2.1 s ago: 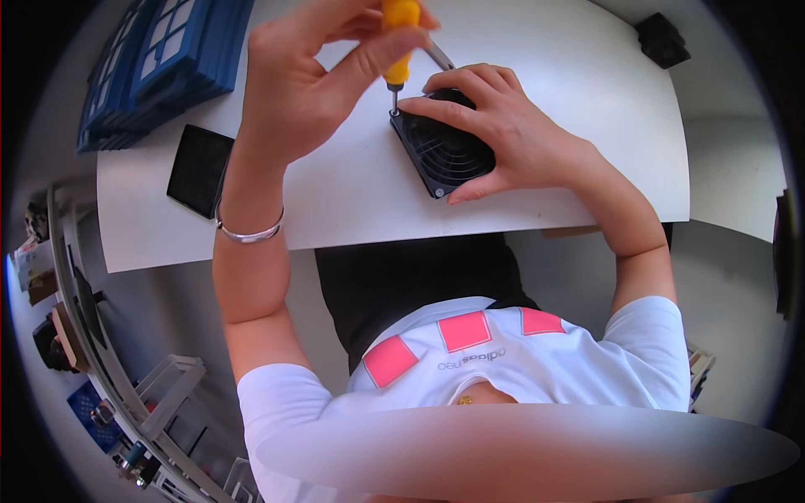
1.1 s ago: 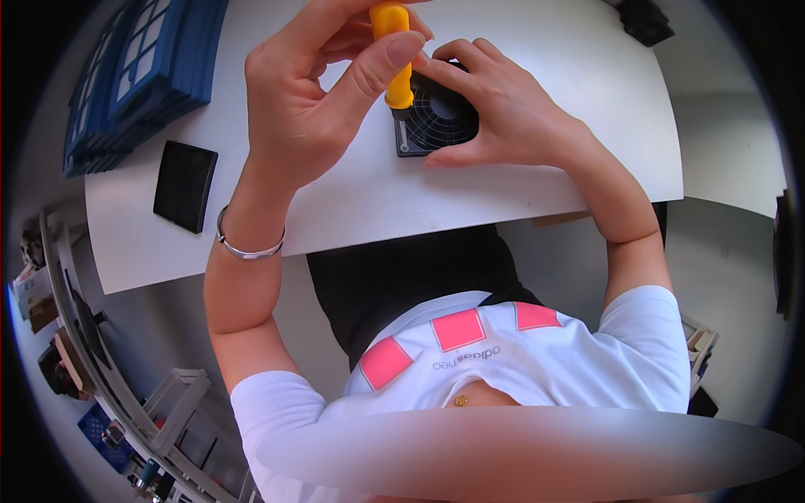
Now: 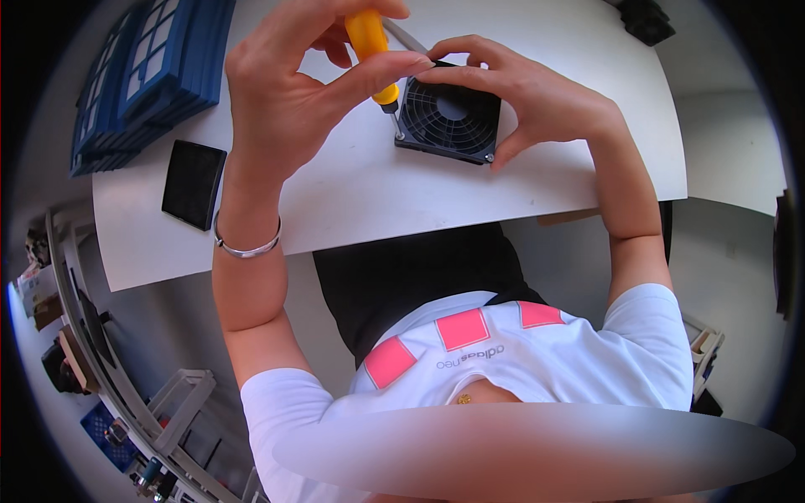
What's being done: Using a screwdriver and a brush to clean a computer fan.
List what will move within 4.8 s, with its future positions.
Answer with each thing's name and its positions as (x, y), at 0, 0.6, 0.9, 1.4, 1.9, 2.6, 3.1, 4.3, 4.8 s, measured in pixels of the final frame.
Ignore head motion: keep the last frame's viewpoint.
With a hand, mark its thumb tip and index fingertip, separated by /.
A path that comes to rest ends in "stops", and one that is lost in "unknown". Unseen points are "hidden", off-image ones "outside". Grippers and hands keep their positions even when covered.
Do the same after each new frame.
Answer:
yellow-handled screwdriver: (380, 69) (382, 75) (366, 70) (362, 51) (392, 48) (374, 45) (369, 55) (355, 56) (352, 55)
black computer fan with grille: (449, 113) (444, 133) (430, 135) (424, 137) (422, 136) (420, 135) hidden (422, 135) (422, 134)
left hand: (405, 72)/(388, 15) (411, 62)/(382, 17) (410, 50)/(352, 33) (411, 36)/(370, 17) (407, 61)/(411, 16) (408, 48)/outside (393, 41)/(399, 5) (390, 30)/outside (364, 23)/outside
right hand: (501, 168)/(422, 81) (470, 186)/(419, 92) (451, 197)/(399, 98) (430, 193)/(393, 98) unknown

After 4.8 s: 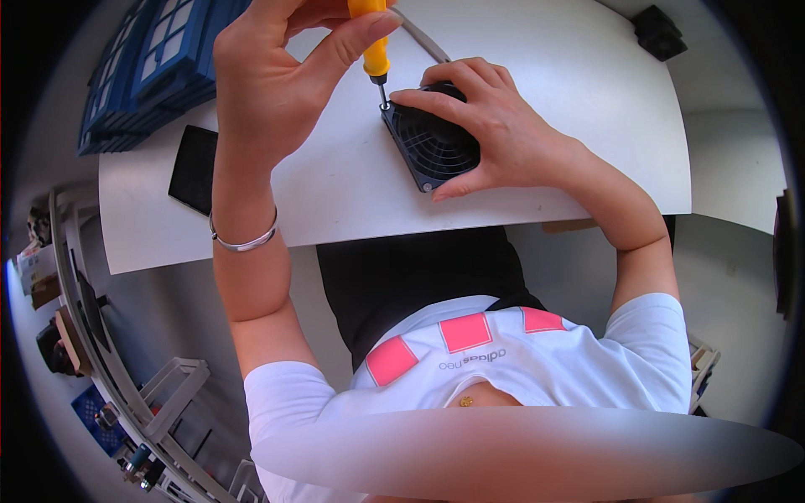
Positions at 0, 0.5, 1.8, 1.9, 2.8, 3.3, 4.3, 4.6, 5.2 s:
yellow-handled screwdriver: (375, 50) (386, 57) (392, 62) (391, 62) (395, 69) (358, 35) (389, 58) (386, 54) (374, 48)
black computer fan with grille: (435, 135) (435, 135) (434, 135) (434, 135) (438, 136) (442, 138) (464, 112) (463, 116) (447, 126)
left hand: (389, 20)/outside (401, 39)/(395, 5) (405, 38)/(426, 1) (408, 38)/outside (414, 51)/(445, 16) outside (391, 15)/outside (383, 23)/outside (388, 12)/outside

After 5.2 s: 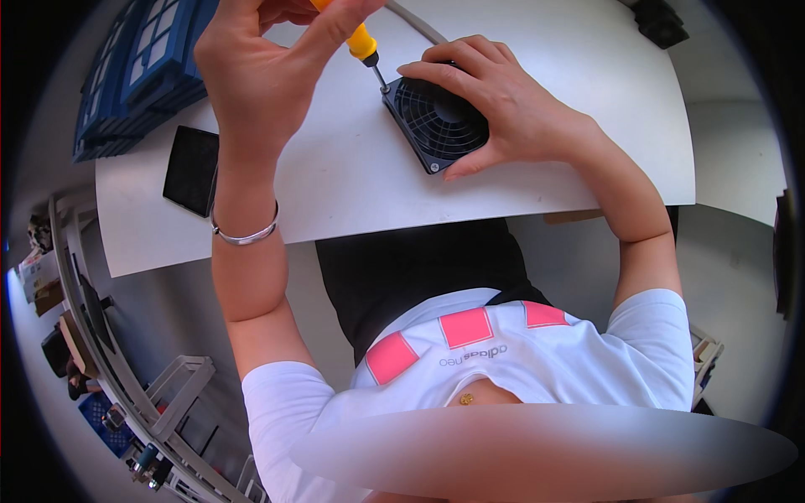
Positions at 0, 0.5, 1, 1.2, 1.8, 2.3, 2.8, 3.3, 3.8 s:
yellow-handled screwdriver: (358, 38) (358, 37) (373, 33) (379, 33) (391, 40) (392, 33) (390, 11) (405, 12) (388, 17)
left hand: (371, 0)/outside outside (419, 31)/(362, 1) (413, 43)/(370, 7) (412, 26)/outside (416, 14)/outside (397, 5)/outside (408, 9)/outside (386, 13)/outside
right hand: (451, 174)/(408, 73) (451, 168)/(412, 73) (449, 164)/(412, 74) (446, 163)/(410, 75) (441, 171)/(396, 83) (442, 166)/(396, 78) (434, 160)/(410, 71) (435, 163)/(411, 71) unknown

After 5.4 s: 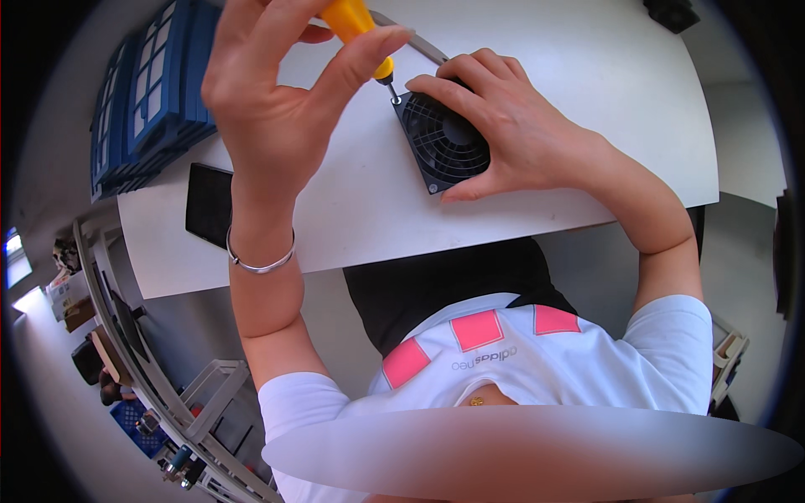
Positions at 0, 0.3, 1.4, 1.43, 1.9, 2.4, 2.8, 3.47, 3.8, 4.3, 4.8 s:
left hand: (394, 30)/outside (380, 40)/outside (373, 45)/(357, 0) (370, 45)/outside (374, 30)/outside (372, 39)/outside (370, 46)/outside (375, 38)/outside (373, 55)/outside (380, 39)/outside (365, 53)/outside

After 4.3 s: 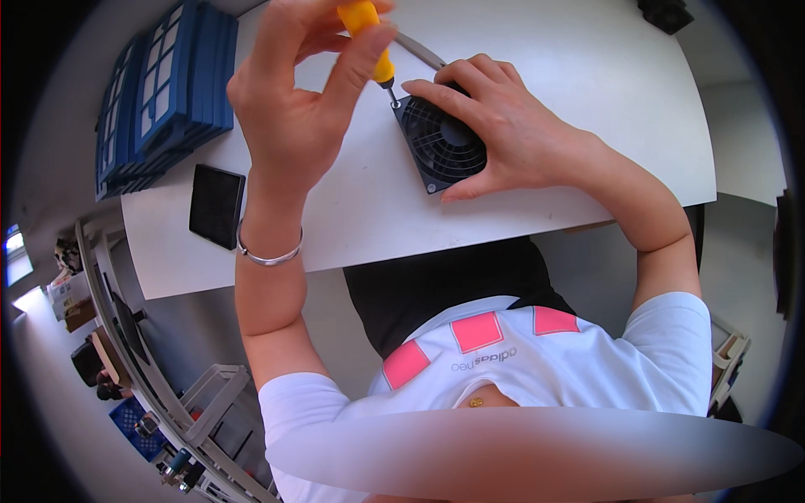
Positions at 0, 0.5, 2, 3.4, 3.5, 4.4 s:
yellow-handled screwdriver: (376, 57) (370, 64) (386, 64) (393, 93) (398, 94) (374, 80)
black computer fan with grille: (444, 136) (446, 136) (446, 136) (466, 122) (469, 123) (456, 141)
left hand: (381, 44)/outside (366, 57)/(365, 7) (384, 55)/(380, 8) (374, 62)/(374, 14) (387, 66)/(387, 18) (366, 69)/(363, 14)
right hand: (448, 184)/(415, 89) (453, 188)/(409, 90) (453, 189)/(411, 91) (470, 155)/(438, 53) (501, 168)/(434, 61) (478, 192)/(420, 112)

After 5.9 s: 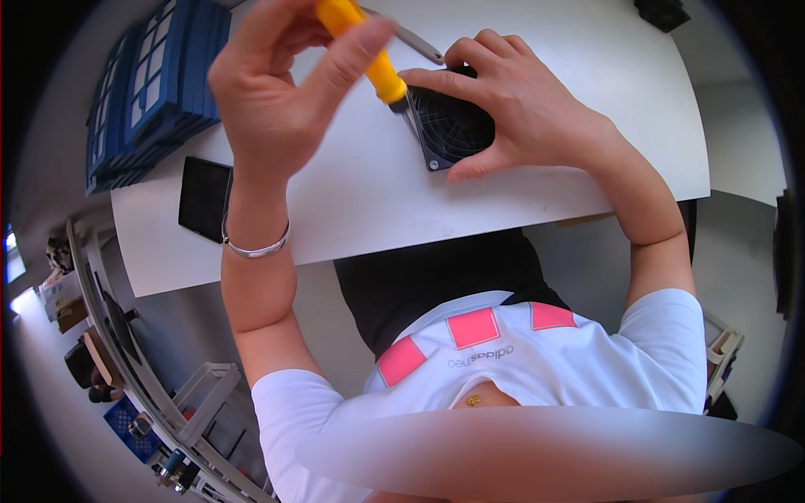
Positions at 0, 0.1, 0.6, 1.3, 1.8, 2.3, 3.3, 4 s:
yellow-handled screwdriver: (381, 75) (396, 91) (392, 66) (341, 43) (345, 41) (350, 39) (360, 38) (381, 35)
left hand: (358, 31)/outside (381, 60)/(371, 14) (394, 55)/(389, 14) (333, 7)/outside (329, 11)/outside (341, 13)/outside (367, 22)/outside (373, 31)/outside
right hand: (453, 166)/(410, 79) (451, 163)/(415, 68) (451, 148)/(431, 46) (471, 165)/(415, 78) (462, 165)/(409, 84) (454, 161)/(417, 77) stops

